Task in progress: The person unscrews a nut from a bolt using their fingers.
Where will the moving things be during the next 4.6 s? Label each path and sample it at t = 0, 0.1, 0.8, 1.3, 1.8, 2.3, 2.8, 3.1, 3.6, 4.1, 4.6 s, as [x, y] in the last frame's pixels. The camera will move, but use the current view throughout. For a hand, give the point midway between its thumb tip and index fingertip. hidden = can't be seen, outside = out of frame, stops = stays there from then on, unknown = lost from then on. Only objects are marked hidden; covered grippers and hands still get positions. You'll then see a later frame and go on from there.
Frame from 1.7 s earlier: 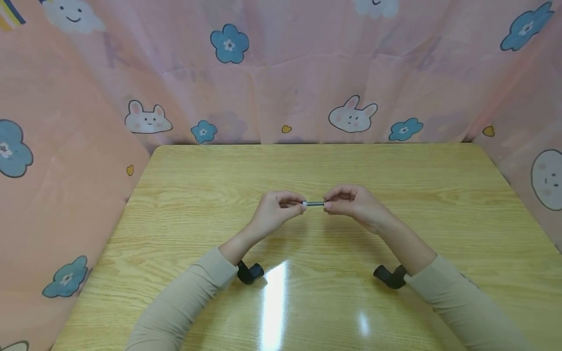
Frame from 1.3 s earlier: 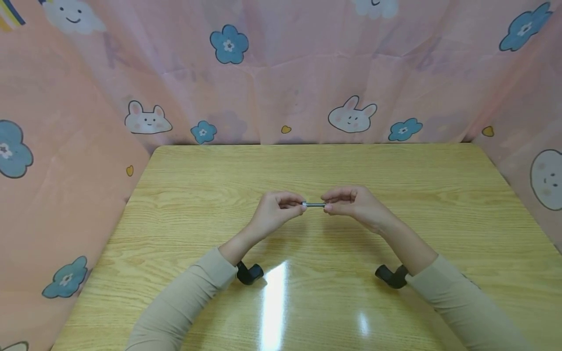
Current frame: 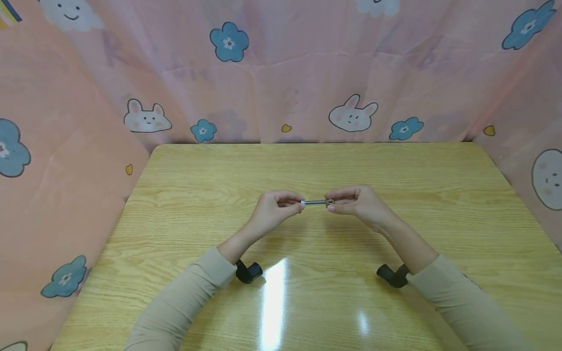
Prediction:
silver bolt: [313, 202] [313, 202] [312, 201] [313, 201] [312, 203] [311, 202] [311, 206] [310, 209] [309, 212] stops
silver hex nut: [329, 202] [331, 202] [335, 203] [336, 205] [338, 204] [336, 205] [336, 205] [336, 206] [334, 206] [335, 207] [334, 214]
right hand: [335, 201] [335, 201] [338, 203] [341, 205] [344, 205] [341, 206] [341, 205] [342, 205] [341, 207] [341, 208] [340, 215]

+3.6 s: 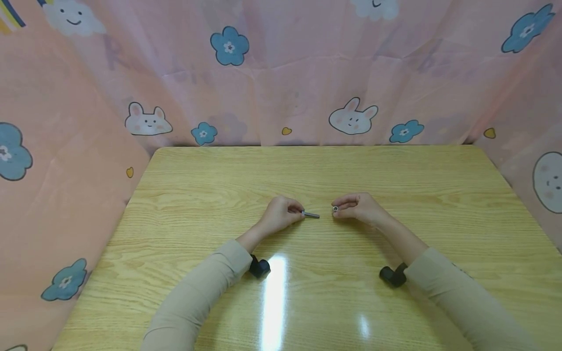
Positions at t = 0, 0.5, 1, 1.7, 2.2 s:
silver hex nut: [335, 209] [335, 210] [334, 216] [332, 220] [334, 221]
right hand: [341, 209] [341, 211] [340, 218] stops

